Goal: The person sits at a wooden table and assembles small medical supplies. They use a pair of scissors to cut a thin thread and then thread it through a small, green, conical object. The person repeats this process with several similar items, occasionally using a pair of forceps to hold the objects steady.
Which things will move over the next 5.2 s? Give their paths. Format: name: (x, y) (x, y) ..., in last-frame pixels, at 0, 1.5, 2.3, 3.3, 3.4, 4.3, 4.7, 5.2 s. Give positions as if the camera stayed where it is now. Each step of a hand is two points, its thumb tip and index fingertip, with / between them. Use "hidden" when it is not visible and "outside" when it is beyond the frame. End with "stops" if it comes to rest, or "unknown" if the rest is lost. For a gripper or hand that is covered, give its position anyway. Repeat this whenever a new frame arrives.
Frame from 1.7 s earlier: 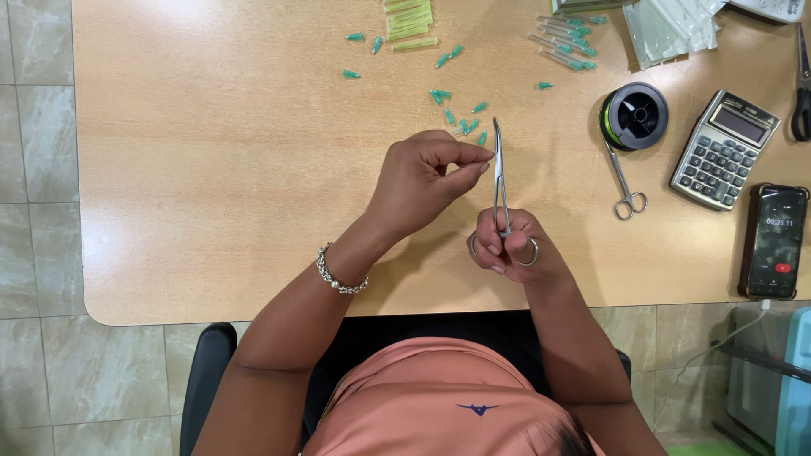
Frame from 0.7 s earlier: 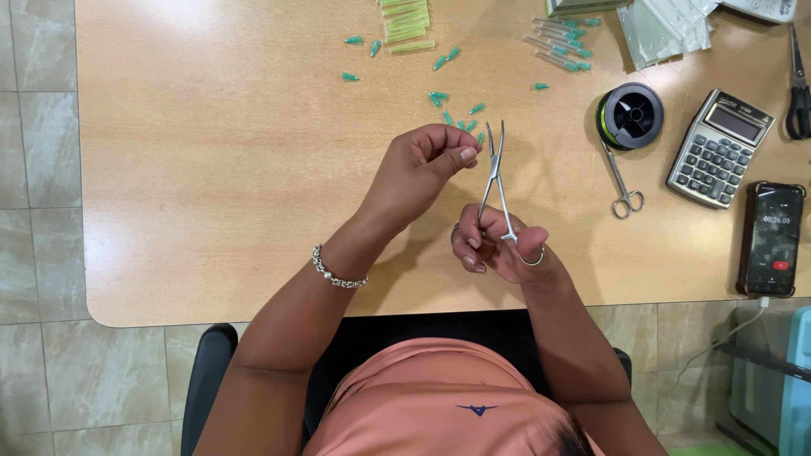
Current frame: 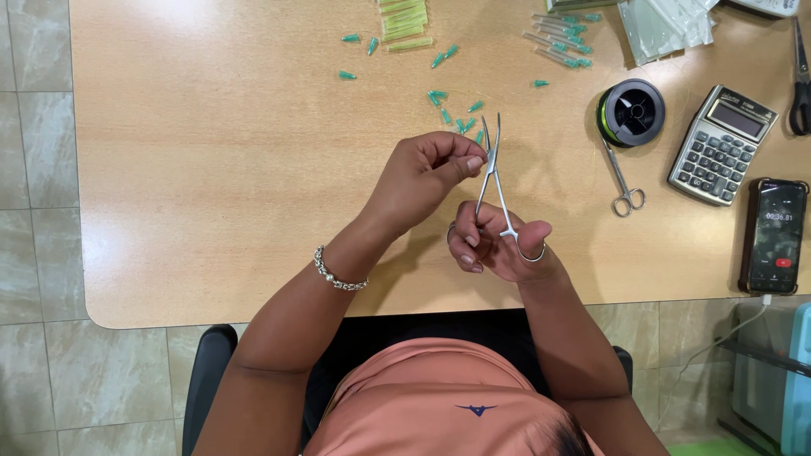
steel forceps: (492, 187) (493, 188) (497, 236) (478, 222) stops
thin green thread with needle tip: (487, 157) (484, 152) (481, 145) (472, 148) (474, 150) (483, 165) (482, 168) (486, 147)
left hand: (480, 160)/(485, 157) (476, 161)/(480, 153) (474, 158)/(484, 141) (472, 149)/(475, 152) (471, 152)/(475, 156) (482, 164)/(484, 159) (487, 172)/(489, 168) (479, 155)/(485, 139)
right hand: (556, 232)/(471, 242) (542, 234)/(486, 246) (495, 285)/(507, 226) (466, 148)/(470, 139) (471, 147)/(470, 146) (502, 141)/(511, 153) (493, 142)/(487, 144) (486, 143)/(488, 140)

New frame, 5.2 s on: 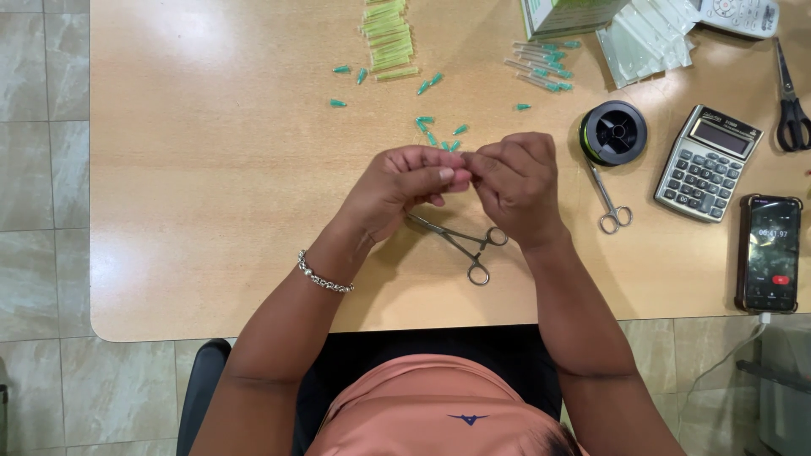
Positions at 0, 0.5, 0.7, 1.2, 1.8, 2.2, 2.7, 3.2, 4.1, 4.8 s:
thin green thread with needle tip: (461, 168) (467, 182) (460, 171) (462, 177) (448, 161) (466, 187) (457, 162) (454, 165) (455, 159) (450, 206)
left hand: (453, 176)/(460, 162) (463, 195)/(472, 176) (456, 186)/(465, 160) (458, 192)/(469, 165) (445, 167)/(454, 141) (461, 205)/(475, 181) (447, 170)/(458, 163) (455, 181)/(462, 154) (450, 172)/(446, 179) (452, 215)/(450, 174)
right hand: (460, 165)/(464, 162) (477, 163)/(470, 167) (470, 168)/(467, 166) (473, 167)/(474, 166) (453, 180)/(469, 188) (472, 163)/(474, 162) (461, 169)/(468, 171) (459, 166)/(465, 163) (467, 167)/(467, 172) (452, 207)/(450, 200)

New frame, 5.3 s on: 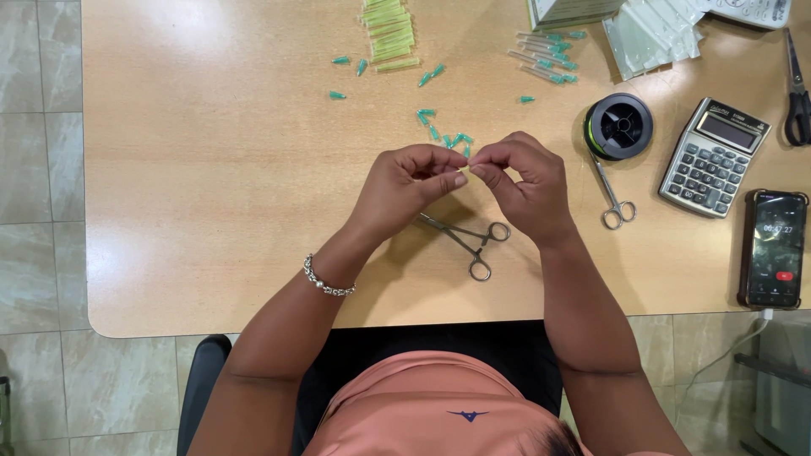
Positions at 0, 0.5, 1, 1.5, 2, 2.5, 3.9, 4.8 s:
thin green thread with needle tip: (465, 168) (463, 171) (462, 172) (455, 172) (455, 167) (471, 151) (464, 156) (458, 168)
clear needle cap for thread: hidden hidden hidden hidden hidden (434, 148) (442, 164) (438, 171)
left hand: (464, 182)/(465, 165) (451, 168)/(453, 158) (449, 171)/(454, 165) (451, 170)/(455, 164) (456, 172)/(449, 165) (429, 161)/(429, 145) (443, 171)/(453, 153) (448, 175)/(453, 164)
right hand: (472, 163)/(473, 161) (445, 196)/(475, 139) (445, 186)/(451, 144) (451, 176)/(448, 157) (459, 161)/(457, 159) (481, 140)/(478, 143) (476, 147)/(474, 150) (460, 168)/(464, 154)

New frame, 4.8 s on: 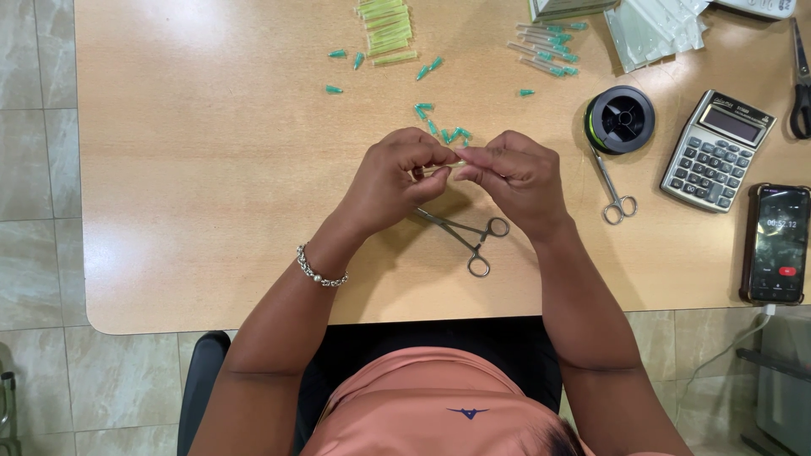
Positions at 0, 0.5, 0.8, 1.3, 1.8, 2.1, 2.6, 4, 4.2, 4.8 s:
clear needle cap for thread: (437, 167) (444, 154) (451, 153) (434, 164) (439, 166) (440, 167) (444, 168) (444, 162) (438, 159) (450, 155)
left hand: (447, 171)/(452, 160) (434, 154)/(458, 144) (445, 158)/(454, 147) (447, 174)/(449, 172) (451, 178)/(452, 174) (452, 178)/(453, 176) (453, 178)/(453, 175) (444, 157)/(446, 155) (453, 160)/(452, 155) (444, 158)/(444, 152)
right hand: (459, 164)/(463, 149) (464, 158)/(468, 139) (458, 163)/(463, 146) (457, 172)/(461, 153) (454, 175)/(458, 160) (453, 171)/(454, 158) (456, 172)/(463, 162) (485, 160)/(488, 157) (481, 155)/(489, 140) (475, 153)/(479, 144)

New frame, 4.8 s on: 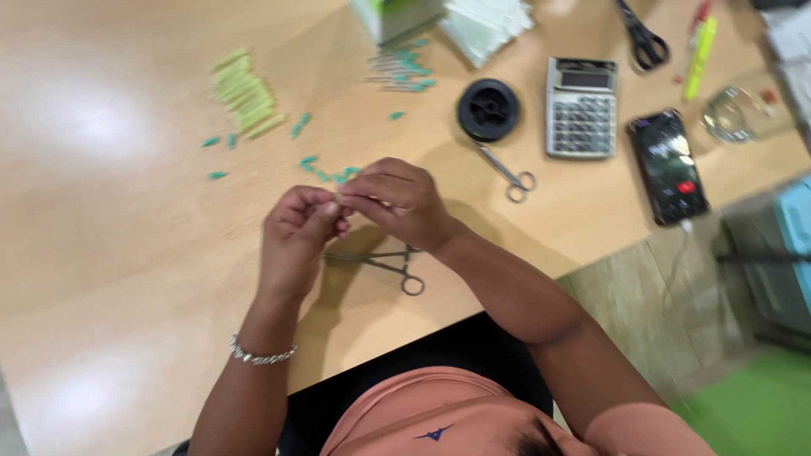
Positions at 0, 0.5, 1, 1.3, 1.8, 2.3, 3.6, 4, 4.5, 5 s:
black spool of green thread: (488, 110) (488, 110) (488, 110) (488, 110) (488, 110) (488, 110) (488, 110) (488, 110) (488, 103) (457, 177)
clear needle cap for thread: (338, 200) (340, 200) (271, 122) (268, 127) (263, 135) stops
needle with green hub: hidden hidden hidden hidden hidden (392, 131) (373, 220) (371, 227) stops
clear needle cap: hidden hidden hidden hidden hidden (381, 139) (333, 202) (328, 210) (320, 222) (312, 236)
left hand: (331, 206)/(329, 200) (335, 203)/(334, 194) (268, 148)/(267, 135) (279, 138)/(274, 133) (416, 89)/(411, 91) (386, 151)/(376, 132) (337, 217)/(330, 201) (333, 208)/(326, 197) (347, 210)/(336, 196) (418, 255)/(418, 191)
right hand: (341, 199)/(340, 190) (333, 202)/(334, 194) (412, 107)/(404, 101) (450, 83)/(444, 76) (465, 73)/(459, 66) (394, 121)/(395, 128) (376, 238)/(373, 221) (467, 132)/(536, 80) (481, 129)/(495, 90) (432, 244)/(479, 143)

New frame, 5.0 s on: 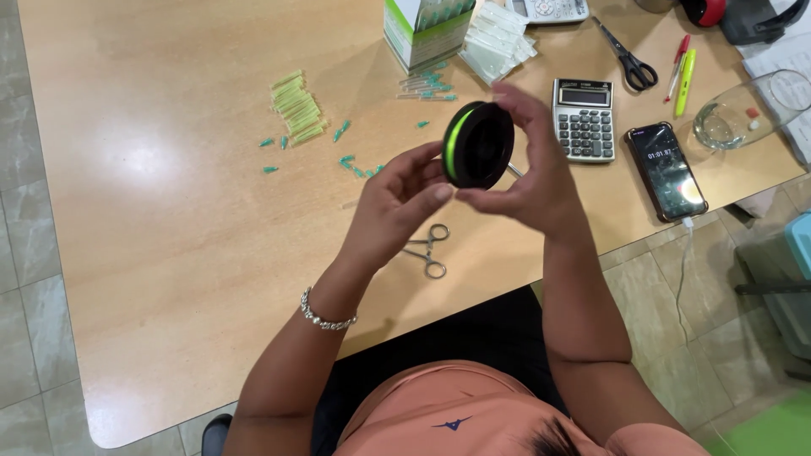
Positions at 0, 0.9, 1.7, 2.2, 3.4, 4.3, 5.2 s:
black spool of green thread: (478, 147) (269, 105) (247, 104) (387, 155) (534, 81) (551, 109) (545, 95)
left hand: (448, 191)/(448, 146) (249, 75)/(250, 77) (254, 94)/(239, 80) (390, 129)/(393, 105) (87, 129)/(128, 143) outside/(5, 215) (142, 246)/(109, 291)
right hand: (459, 191)/(497, 100) (549, 160)/(552, 154) (650, 152)/(648, 143) (421, 163)/(423, 122) (536, 96)/(535, 94) (540, 118)/(549, 115) (535, 105)/(541, 93)

